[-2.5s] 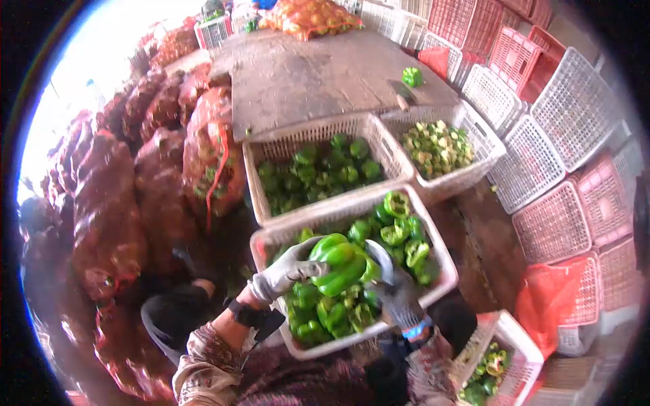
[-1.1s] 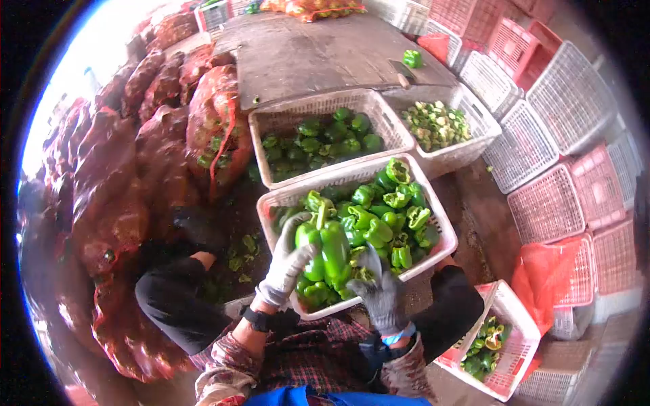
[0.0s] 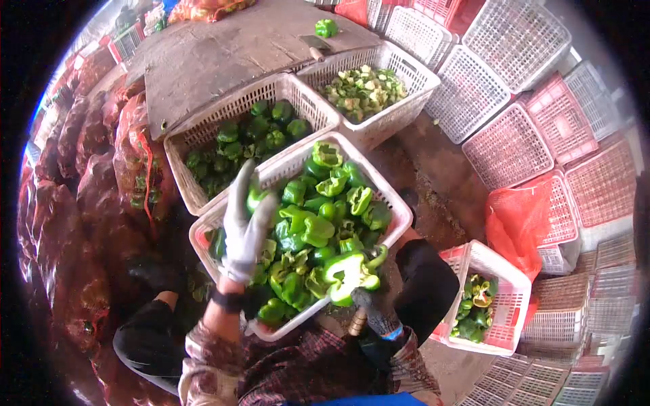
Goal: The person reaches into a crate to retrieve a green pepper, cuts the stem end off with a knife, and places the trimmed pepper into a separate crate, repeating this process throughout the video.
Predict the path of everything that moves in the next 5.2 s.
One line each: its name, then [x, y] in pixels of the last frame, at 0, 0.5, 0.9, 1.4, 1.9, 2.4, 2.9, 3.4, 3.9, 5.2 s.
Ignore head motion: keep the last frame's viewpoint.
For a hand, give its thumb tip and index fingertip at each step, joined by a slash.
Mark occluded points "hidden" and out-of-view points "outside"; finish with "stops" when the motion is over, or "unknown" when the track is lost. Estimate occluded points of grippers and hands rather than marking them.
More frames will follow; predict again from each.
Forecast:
small curved knife with wooden handle: [364, 304] [357, 252] [359, 258] [362, 267] [383, 214] [389, 206] [352, 217] [301, 232] [239, 250] [253, 304]
green bell pepper: [350, 276] [341, 251] [317, 267] [344, 273] [371, 203] hidden hidden hidden hidden hidden
green bell pepper: hidden hidden hidden hidden hidden hidden hidden hidden [210, 247] [211, 315]
left hand: [270, 198]/[258, 170] [314, 248]/[307, 230] [318, 273]/[323, 263] [336, 292]/[342, 280] [298, 228]/[301, 219] [346, 116]/[340, 106] [233, 137]/[233, 123] unknown
right hand: [344, 291]/[354, 260] [331, 270]/[353, 239] [312, 297]/[329, 260] [335, 294]/[351, 257] [378, 237]/[384, 210] [384, 217]/[389, 201] [336, 243]/[344, 235] unknown

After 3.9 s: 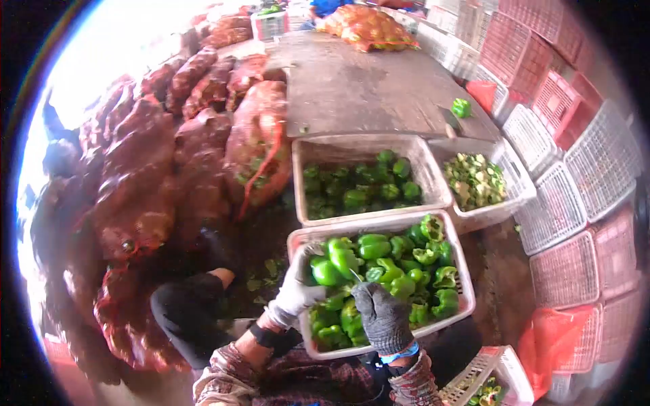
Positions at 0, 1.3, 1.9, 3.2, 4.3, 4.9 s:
small curved knife with wooden handle: [359, 278] [352, 324] [346, 341] [433, 323] hidden [460, 262]
green bell pepper: [333, 264] [317, 319] [320, 292] [422, 313] [386, 307] [445, 262]
left hand: [338, 292]/[327, 252] [317, 331]/[307, 289] [298, 288]/[308, 267] [384, 277]/[371, 240] [382, 316]/[386, 298] [354, 259]/[360, 248]
right hand: [364, 293]/[364, 290] [341, 337]/[343, 336] [337, 345]/[344, 332] [399, 326]/[416, 310] [376, 333]/[396, 303] [425, 275]/[456, 251]

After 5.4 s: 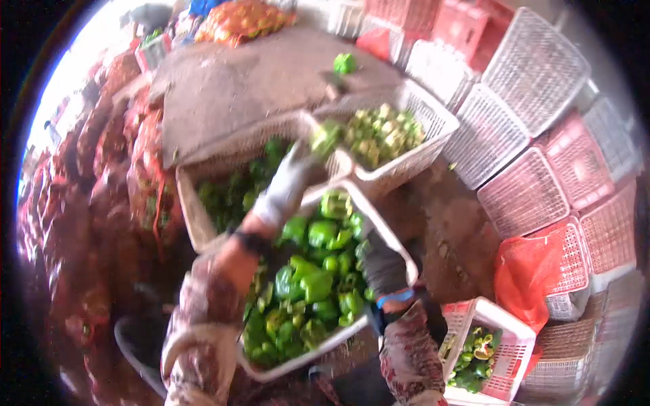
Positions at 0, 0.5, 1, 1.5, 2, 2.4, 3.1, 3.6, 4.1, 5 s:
small curved knife with wooden handle: [374, 288] [384, 317] [360, 279] [343, 239] [337, 298] [293, 238] [255, 281] [225, 317] [219, 328] [234, 313]
green bell pepper: hidden hidden hidden hidden hidden hidden hidden [189, 284] [202, 293] [222, 324]
left hand: [316, 164]/[319, 146] [91, 298]/[93, 284] [228, 350]/[227, 342] [247, 328]/[246, 319] [230, 308]/[235, 297] [253, 168]/[257, 159] [284, 166]/[289, 157] [169, 282]/[193, 240] [180, 284]/[200, 252] [219, 331]/[235, 313]
right hand: [354, 249]/[356, 226] [372, 305]/[374, 292] [357, 297]/[363, 297] [348, 252]/[355, 245] [316, 317]/[325, 310] [259, 264]/[268, 254] [290, 288]/[302, 280] [211, 331]/[220, 322] [217, 339]/[222, 333] [209, 335]/[232, 302]

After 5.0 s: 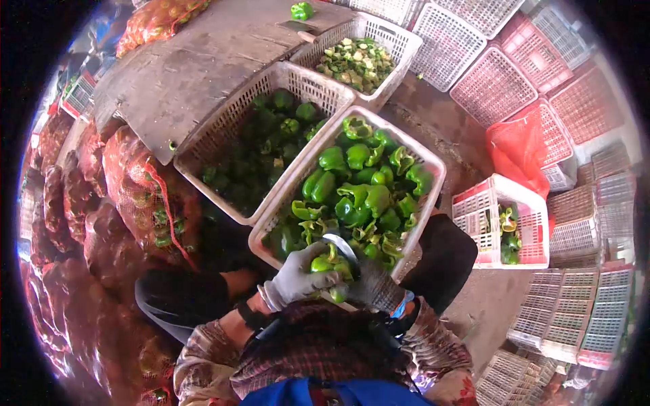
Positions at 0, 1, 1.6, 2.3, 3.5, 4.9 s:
small curved knife with wooden handle: [343, 249] [374, 171] [305, 201] [330, 194] [371, 186] hidden
green bell pepper: [331, 270] [300, 198] [288, 202] [305, 228] hidden hidden
left hand: [337, 276]/[335, 253] [313, 217]/[296, 174] [293, 207]/[305, 205] [298, 208]/[307, 207] [278, 186]/[289, 172] [277, 277]/[251, 227]
right hand: [328, 287]/[333, 241] [351, 191]/[363, 169] [298, 218]/[298, 195] [321, 205]/[317, 197] [374, 194]/[371, 183] [287, 293]/[296, 259]

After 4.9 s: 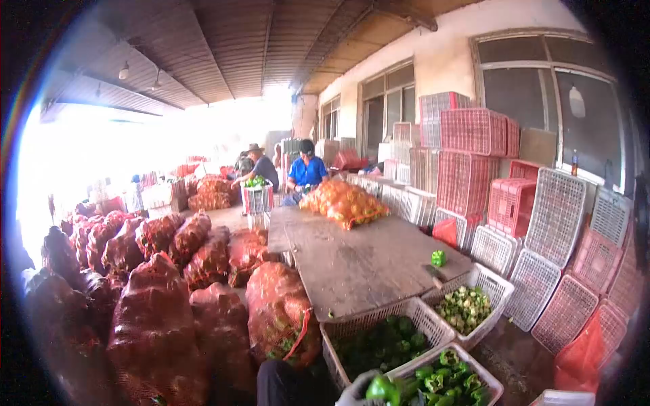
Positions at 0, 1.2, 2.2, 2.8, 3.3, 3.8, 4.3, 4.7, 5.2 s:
small curved knife with wooden handle: hidden hidden outside [472, 332] [449, 360] [427, 383] [402, 396] outside outside
green bell pepper: [383, 391] [411, 403] outside hidden hidden hidden hidden hidden hidden
green bell pepper: [418, 353] [418, 353] [418, 353] [418, 353] [420, 353] [403, 350] [398, 387] [385, 388] outside
left hand: [379, 397]/[378, 373] outside/[413, 389] [388, 403]/[398, 402] [391, 405]/[396, 388] [416, 358]/[417, 348] [400, 351]/[401, 346] [394, 390]/[392, 376] [382, 388]/[383, 378] [398, 402]/[401, 399]
right hand: outside/[389, 398] outside/[466, 403] outside [464, 335]/[464, 333] outside/[422, 403] [422, 390]/[422, 390] [401, 400]/[406, 404] outside outside/[410, 402]

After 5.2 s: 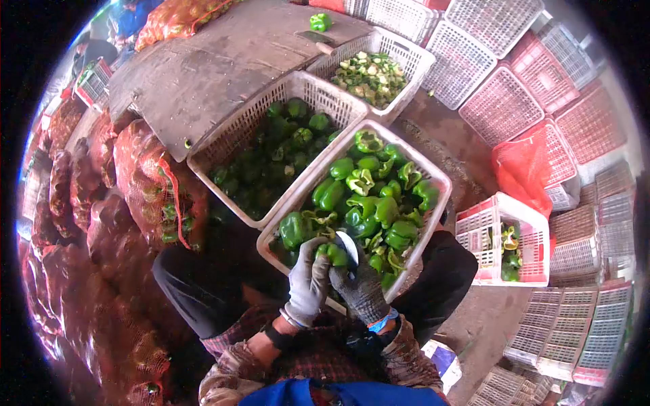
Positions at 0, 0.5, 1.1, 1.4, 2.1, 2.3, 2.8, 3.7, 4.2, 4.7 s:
small curved knife with wooden handle: [349, 250] [398, 233] [343, 254] [368, 248] [430, 91] [414, 161] [400, 205] [358, 252] [348, 275] [372, 252]
green bell pepper: [303, 136] [303, 136] [303, 136] [303, 136] [303, 136] [303, 136] [297, 139] [328, 242] [312, 222] [348, 259]
left hand: [325, 255]/[327, 241] [309, 241]/[331, 237] [337, 259]/[332, 246] [333, 259]/[341, 257] [302, 175]/[300, 168] [298, 147]/[297, 135] [299, 129]/[296, 130] [330, 258]/[316, 214] [299, 228]/[305, 208] [349, 264]/[342, 248]
right hand: [328, 265]/[343, 237] [376, 249]/[380, 231] [325, 274]/[337, 239] [345, 270]/[348, 252] [418, 90]/[415, 90] [407, 148]/[412, 138] [398, 217]/[399, 205] [347, 283]/[350, 262] [340, 293]/[351, 266] [343, 278]/[364, 239]

